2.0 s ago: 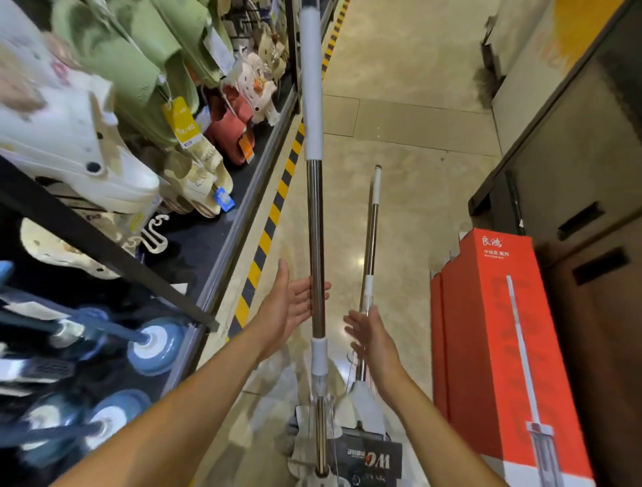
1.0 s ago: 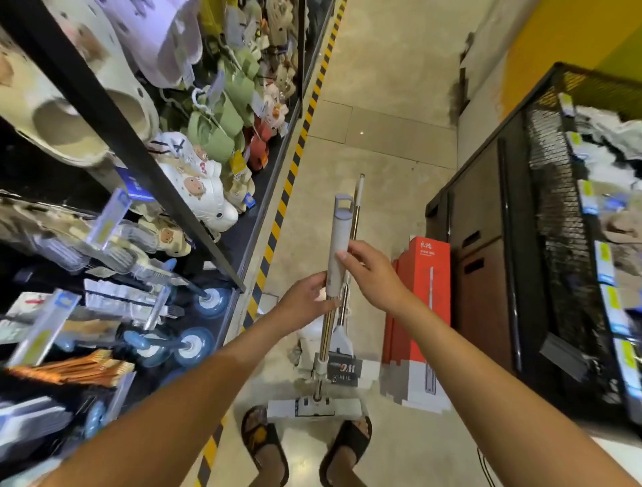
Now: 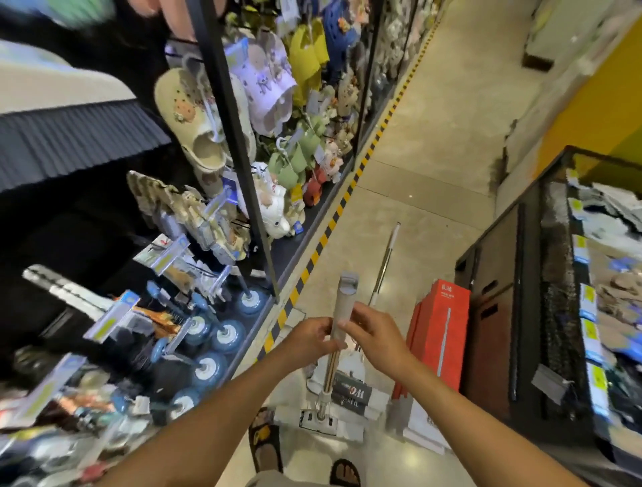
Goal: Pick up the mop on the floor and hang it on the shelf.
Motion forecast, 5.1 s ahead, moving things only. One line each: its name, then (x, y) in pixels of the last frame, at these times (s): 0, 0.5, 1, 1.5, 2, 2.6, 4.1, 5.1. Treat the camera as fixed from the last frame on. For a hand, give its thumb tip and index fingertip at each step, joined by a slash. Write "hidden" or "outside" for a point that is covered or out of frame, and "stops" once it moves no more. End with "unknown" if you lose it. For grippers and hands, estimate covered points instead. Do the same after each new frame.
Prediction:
sponge mop with steel pole and white head: (332, 370) (299, 378) outside outside hidden hidden hidden hidden
left hand: (345, 342)/(348, 332) (303, 369)/(304, 355) (176, 477)/(181, 457) unknown
right hand: (339, 317)/(338, 317) (269, 337)/(249, 320) outside unknown

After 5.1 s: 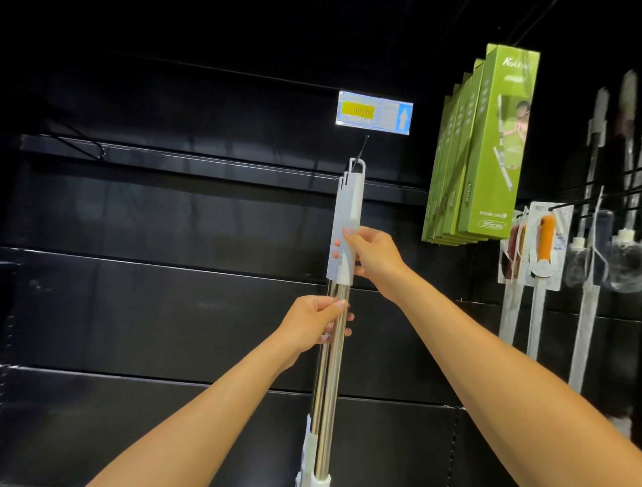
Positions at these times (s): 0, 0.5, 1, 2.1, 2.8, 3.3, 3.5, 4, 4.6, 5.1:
sponge mop with steel pole and white head: (323, 452) (317, 430) (312, 426) (317, 418) hidden hidden hidden hidden hidden hidden
left hand: (342, 301)/(350, 306) (335, 299)/(341, 301) (332, 327)/(328, 304) outside unknown
right hand: (345, 229)/(344, 230) (337, 233)/(348, 234) (344, 271)/(351, 266) outside unknown

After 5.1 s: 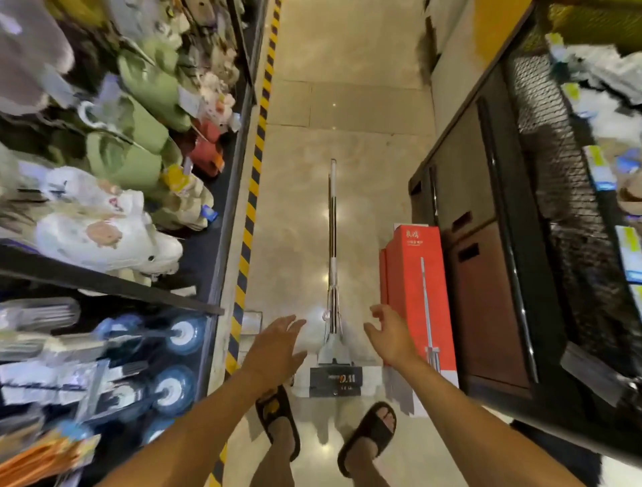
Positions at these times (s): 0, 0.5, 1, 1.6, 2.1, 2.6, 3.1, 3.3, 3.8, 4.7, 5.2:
sponge mop with steel pole and black label: (333, 261) (333, 261) (333, 261) (331, 257) (339, 278) (347, 287) (359, 317) (359, 343) (366, 392) outside hidden
left hand: (306, 349)/(302, 318) (324, 332)/(320, 318) (337, 308)/(325, 300) (322, 292)/(337, 303) (316, 294)/(330, 304) (322, 210)/(356, 223) (371, 305)/(378, 294) (376, 325)/(380, 324) (394, 396)/(394, 377) outside unknown
right hand: (367, 325)/(371, 311) (356, 318)/(358, 312) (360, 319)/(361, 311) (356, 284)/(355, 282) (354, 266)/(331, 277) (364, 278)/(344, 288) (395, 240)/(391, 222) (389, 291)/(381, 274) (400, 397)/(391, 374) unknown

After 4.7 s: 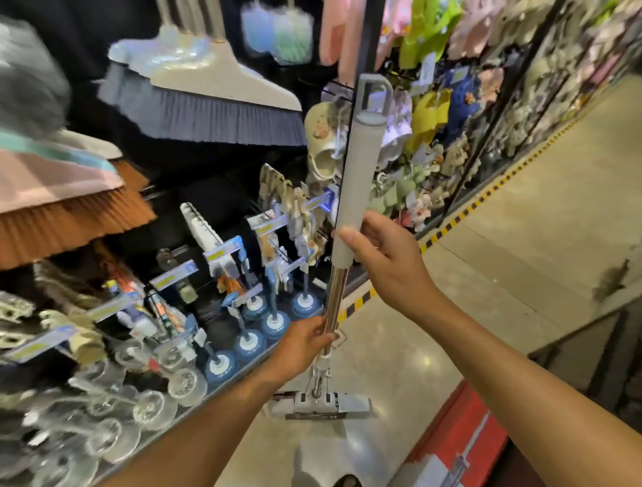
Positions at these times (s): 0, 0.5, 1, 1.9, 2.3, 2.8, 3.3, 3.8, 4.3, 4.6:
sponge mop with steel pole and black label: (331, 316) (86, 420) hidden hidden hidden hidden hidden hidden hidden hidden
left hand: (332, 337)/(331, 334) (115, 381)/(124, 367) outside unknown
right hand: (336, 226)/(330, 225) outside unknown

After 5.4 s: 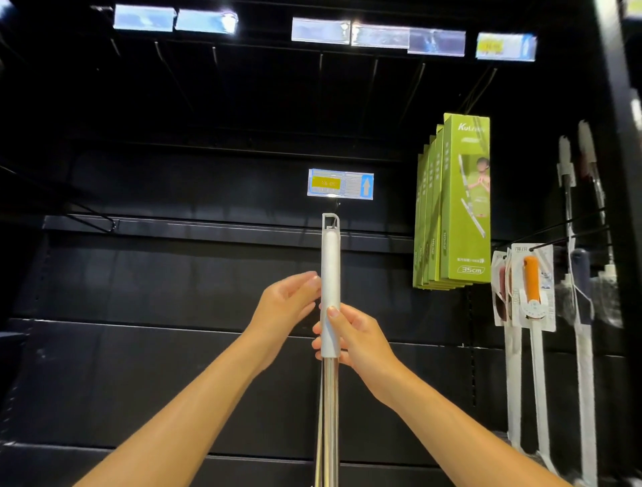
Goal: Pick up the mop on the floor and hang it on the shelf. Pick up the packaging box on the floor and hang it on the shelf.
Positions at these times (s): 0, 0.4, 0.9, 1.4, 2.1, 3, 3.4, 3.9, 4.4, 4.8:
sponge mop with steel pole and black label: (331, 472) (343, 468) (337, 461) (326, 455) outside outside outside hidden hidden hidden
left hand: (320, 280)/(321, 274) (340, 264)/(333, 255) (339, 263)/(331, 254) (333, 273)/(326, 264) (329, 280)/(326, 272) outside outside unknown
right hand: (327, 308)/(320, 307) (339, 301)/(328, 298) (335, 297)/(326, 295) (329, 301)/(325, 299) (325, 308)/(331, 307) outside unknown

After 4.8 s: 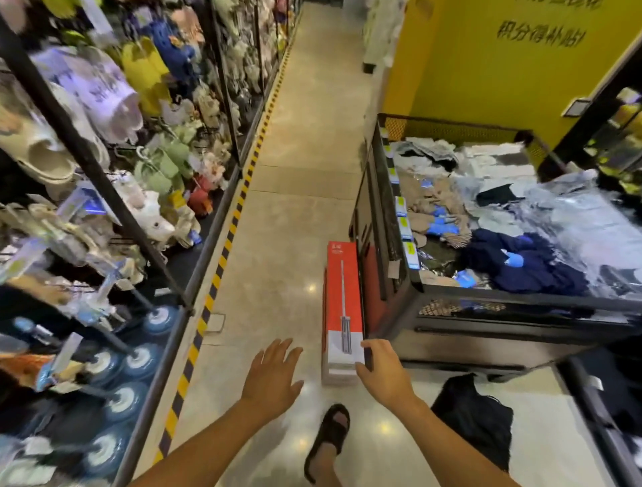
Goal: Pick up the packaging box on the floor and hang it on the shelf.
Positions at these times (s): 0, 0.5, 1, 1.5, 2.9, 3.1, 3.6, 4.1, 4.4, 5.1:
long red and white mop box: (343, 299) (343, 299) (343, 299) (343, 301) (316, 283) (311, 262) (278, 220) (170, 291) outside hidden
left hand: (305, 371)/(301, 338) (326, 315)/(321, 300) (333, 313)/(326, 308) (330, 309)/(333, 314) (308, 261)/(317, 272) (304, 236)/(307, 247) (268, 203)/(262, 210) (153, 302)/(135, 304) outside unknown
right hand: (357, 363)/(362, 344) (352, 314)/(356, 306) (347, 309)/(351, 310) (349, 311)/(356, 316) (328, 291)/(334, 290) (325, 274)/(333, 272) (303, 169)/(306, 167) (82, 89)/(94, 59) outside unknown

